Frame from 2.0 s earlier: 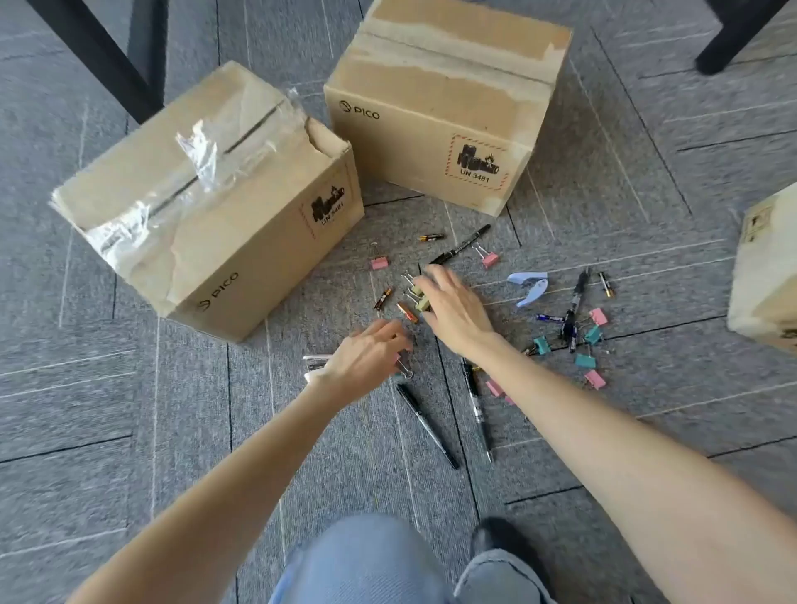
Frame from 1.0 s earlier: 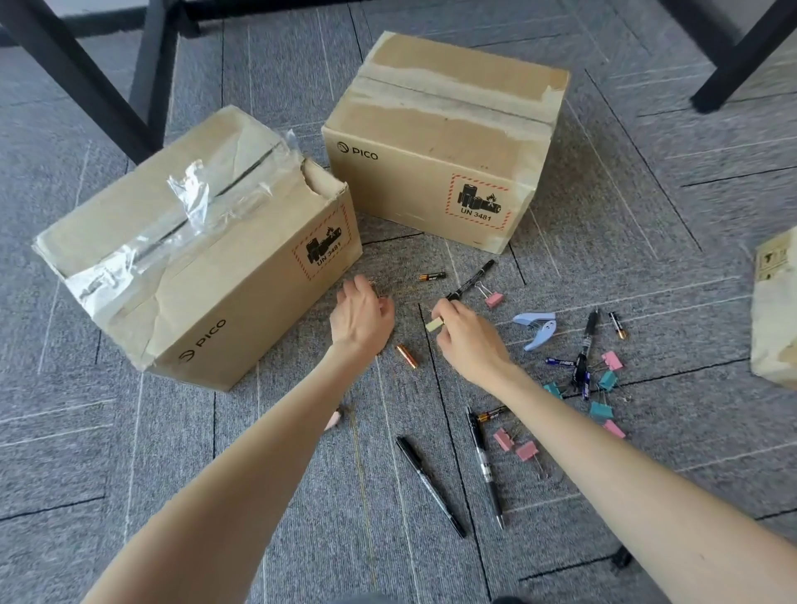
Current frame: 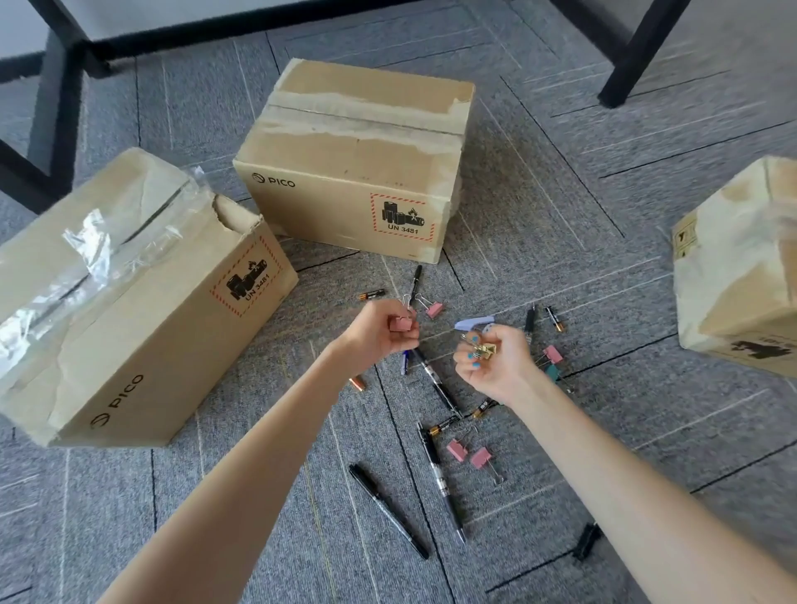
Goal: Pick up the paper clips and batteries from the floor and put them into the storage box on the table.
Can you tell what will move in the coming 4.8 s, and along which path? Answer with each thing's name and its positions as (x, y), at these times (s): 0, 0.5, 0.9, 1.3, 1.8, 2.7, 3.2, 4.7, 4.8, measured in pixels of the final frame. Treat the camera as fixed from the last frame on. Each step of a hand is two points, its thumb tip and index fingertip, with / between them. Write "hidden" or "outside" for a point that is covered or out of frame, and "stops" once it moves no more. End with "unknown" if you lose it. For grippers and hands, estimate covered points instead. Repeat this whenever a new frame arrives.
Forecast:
yellow binder clip: (483, 352) (520, 380) hidden hidden hidden hidden hidden hidden hidden
pink binder clip: (401, 324) hidden hidden hidden (453, 439) hidden hidden hidden hidden
pink binder clip: (457, 450) (457, 450) (457, 450) (457, 450) (441, 435) hidden hidden hidden hidden
left hand: (411, 319)/(410, 319) (429, 305)/(433, 288) (445, 318)/(430, 305) (460, 363)/(455, 379) (477, 421)/(483, 432) (490, 462)/(450, 445) (477, 409)/(449, 414) unknown
right hand: (474, 341)/(476, 341) (485, 356)/(477, 359) (484, 399)/(504, 400) (478, 468)/(488, 438) (521, 451)/(512, 438) (551, 424)/(578, 400) (504, 406)/(512, 408) unknown

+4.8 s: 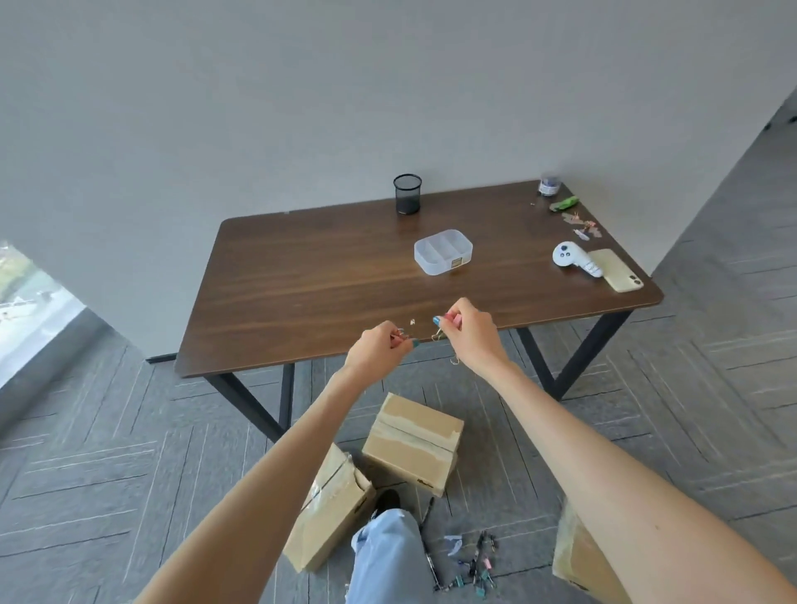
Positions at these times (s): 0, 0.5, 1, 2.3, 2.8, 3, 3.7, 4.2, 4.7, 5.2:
pink binder clip: (397, 336) (403, 254) (408, 256) (412, 244) (420, 250) (422, 251) (426, 253) (425, 251) (425, 251) hidden
pink binder clip: (452, 319) (439, 243) (440, 252) (437, 251) (436, 261) (433, 261) (433, 261) (433, 261) hidden hidden
left hand: (412, 338)/(399, 343) (410, 246)/(401, 252) (410, 255)/(409, 255) (415, 240)/(405, 235) (419, 247)/(419, 240) (413, 244)/(421, 240) (418, 243)/(424, 237) (407, 276)/(407, 271) (419, 440)/(411, 427) (418, 576)/(412, 562)
right hand: (439, 316)/(448, 324) (432, 238)/(438, 244) (430, 249)/(439, 249) (430, 254)/(437, 242) (433, 255)/(435, 245) (437, 253)/(440, 243) (430, 256)/(438, 247) (429, 275)/(430, 269) (454, 444)/(455, 440) (464, 581)/(465, 579)

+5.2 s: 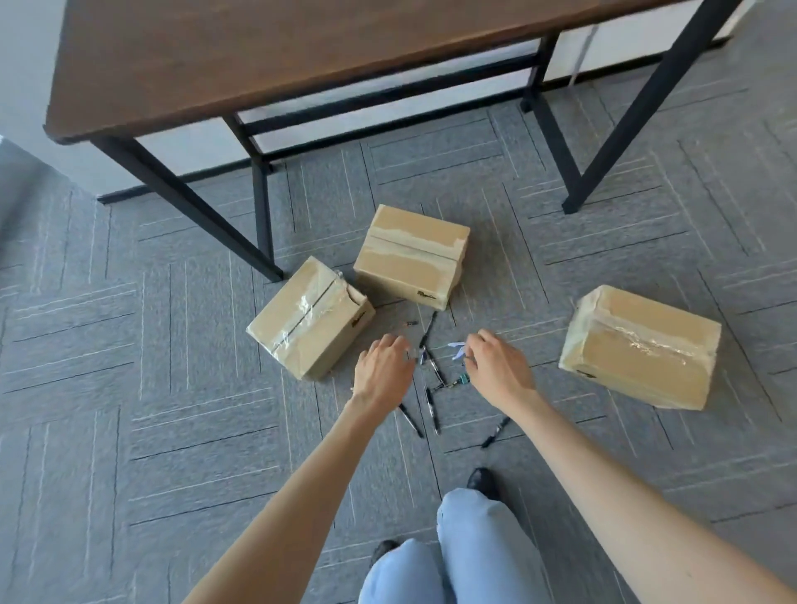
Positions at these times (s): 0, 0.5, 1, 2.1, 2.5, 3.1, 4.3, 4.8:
pink binder clip: hidden hidden hidden (509, 385) (501, 387) (488, 390) hidden hidden
teal binder clip: hidden hidden hidden (508, 377) (513, 386) hidden (472, 222) outside
teal binder clip: hidden hidden (484, 387) (486, 389) (486, 389) (467, 372) hidden outside
left hand: (414, 355)/(408, 344) (435, 377)/(434, 367) (469, 388)/(466, 370) (483, 389)/(494, 379) (486, 388)/(493, 381) (469, 367)/(473, 373) (418, 242)/(430, 231) (340, 20)/(366, 4)
right hand: (470, 357)/(471, 355) (474, 383)/(476, 378) (492, 388)/(486, 364) (504, 388)/(510, 382) (505, 392)/(506, 384) (486, 385)/(482, 382) (462, 239)/(456, 224) outside

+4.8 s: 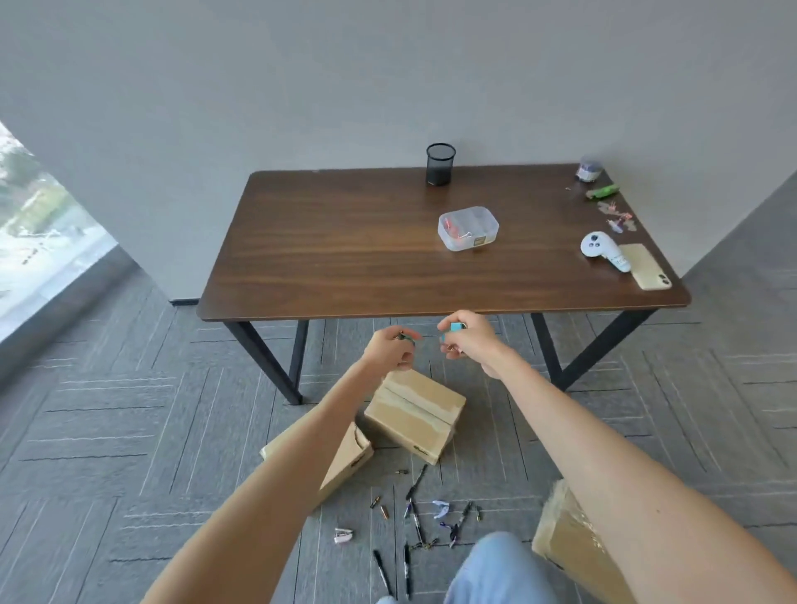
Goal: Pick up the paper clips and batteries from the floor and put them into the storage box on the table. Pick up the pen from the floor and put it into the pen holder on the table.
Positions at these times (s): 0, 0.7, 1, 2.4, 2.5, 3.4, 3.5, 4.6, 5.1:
teal binder clip: (457, 326) (463, 238) (451, 221) (446, 223) (446, 223) (446, 223) (446, 223) hidden hidden
teal binder clip: (402, 338) (449, 248) (442, 236) (446, 212) (445, 214) (457, 216) (457, 216) hidden hidden
left hand: (404, 350)/(418, 343) (454, 252)/(456, 248) (443, 239)/(439, 235) (448, 215)/(444, 211) (447, 217)/(443, 214) (448, 212)/(444, 215) (448, 215)/(444, 218) (334, 507)/(328, 503) (364, 603)/outside
right hand: (456, 340)/(443, 332) (473, 238)/(458, 234) (466, 221)/(455, 214) (467, 214)/(462, 210) (464, 213)/(458, 207) (465, 217)/(462, 214) (465, 220)/(461, 216) (407, 493)/(402, 488) outside

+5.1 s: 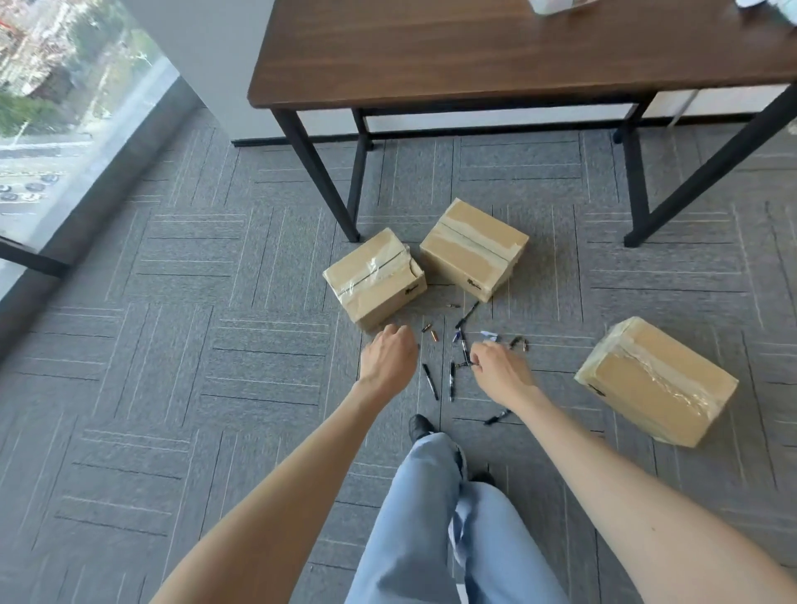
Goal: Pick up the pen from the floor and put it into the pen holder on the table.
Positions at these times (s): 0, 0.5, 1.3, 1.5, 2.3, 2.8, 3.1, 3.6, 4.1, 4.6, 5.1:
copper battery: (433, 335) hidden hidden hidden hidden hidden hidden hidden (463, 344) (472, 351) hidden
blue battery: hidden hidden (456, 338) (456, 338) (456, 338) (456, 338) (460, 339) (466, 340) (474, 342) hidden hidden
left hand: (411, 341)/(406, 345) (429, 347)/(430, 345) (432, 350)/(441, 334) (431, 349)/(441, 334) (431, 330)/(425, 323) (446, 331)/(445, 330) (456, 332)/(453, 330) (455, 337)/(453, 340) (472, 343)/(476, 343) (481, 349)/(484, 350) (484, 342)/(488, 345)
right hand: (482, 362)/(479, 363) (475, 366)/(473, 367) (479, 370)/(474, 365) (476, 367)/(473, 361) (460, 357)/(461, 354) (487, 351)/(488, 351) (494, 351)/(499, 348) (498, 352)/(499, 355) (510, 365)/(505, 362) (494, 364)/(497, 372) (521, 353)/(530, 352)

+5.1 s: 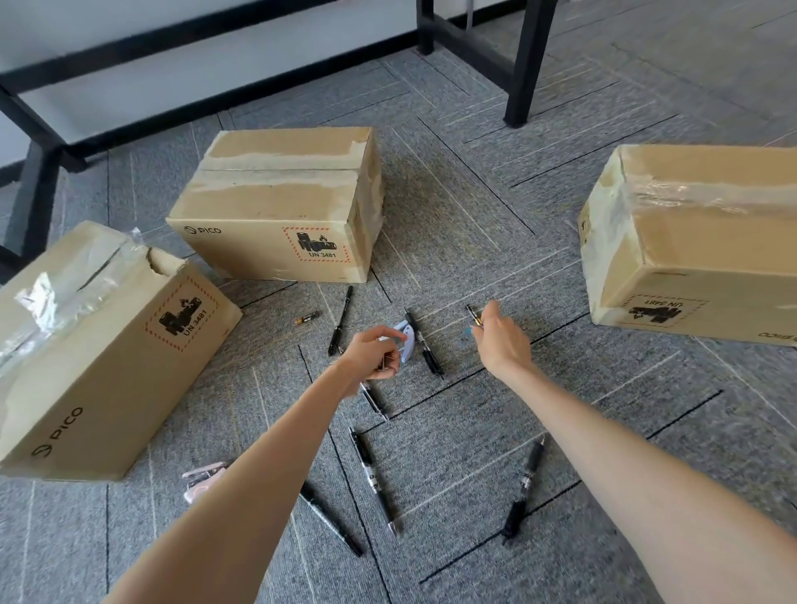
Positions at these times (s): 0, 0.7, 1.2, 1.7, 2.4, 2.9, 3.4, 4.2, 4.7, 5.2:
black and gold battery: (306, 319) (316, 312) (301, 316) (120, 76) hidden hidden outside outside outside outside
black and gold battery: (473, 315) (412, 315) (390, 305) (275, 64) hidden hidden outside outside stops
left hand: (393, 343)/(404, 344) (306, 319)/(299, 304) (299, 310)/(290, 309) outside unknown
right hand: (475, 325)/(489, 315) (415, 318)/(426, 310) (388, 302)/(400, 305) outside unknown

